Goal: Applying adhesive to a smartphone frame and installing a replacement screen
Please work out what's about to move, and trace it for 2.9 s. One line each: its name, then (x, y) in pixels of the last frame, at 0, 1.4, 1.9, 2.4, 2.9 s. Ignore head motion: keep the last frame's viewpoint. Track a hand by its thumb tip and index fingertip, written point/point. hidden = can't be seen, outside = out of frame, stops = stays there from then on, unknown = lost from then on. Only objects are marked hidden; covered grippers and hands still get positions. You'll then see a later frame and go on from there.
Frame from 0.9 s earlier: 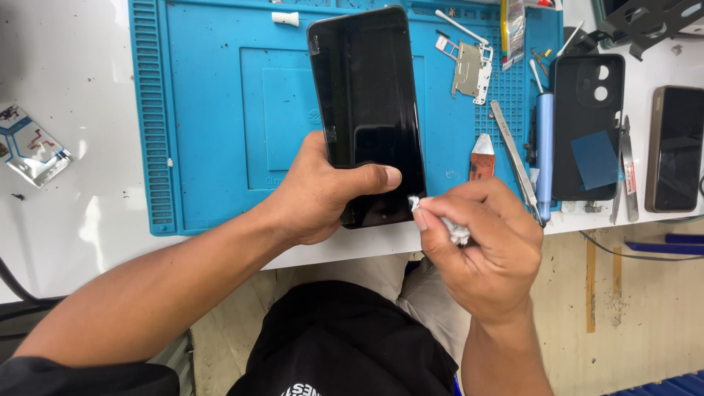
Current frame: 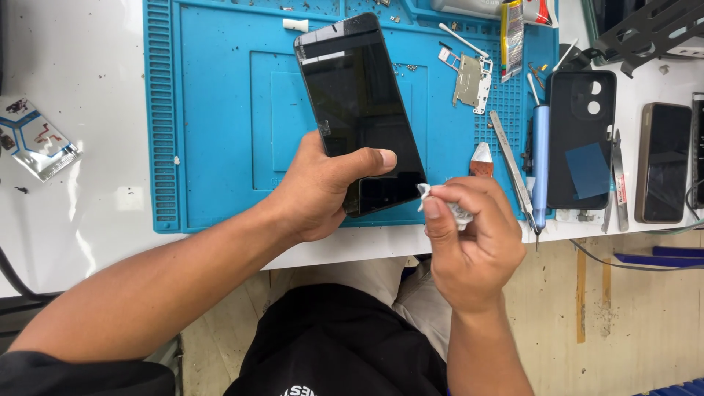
black smartphone with glossy screen: (361, 116) (348, 106) (339, 94) (319, 85) (320, 91)
crumpled white tissue: (454, 212) (438, 200) stops
left hand: (394, 155)/(391, 142) (373, 146)/(377, 129) (388, 159)/(389, 136) (379, 152)/(366, 123) (375, 155)/(358, 124)
right hand: (432, 200)/(432, 194) outside/(701, 184) outside outside outside

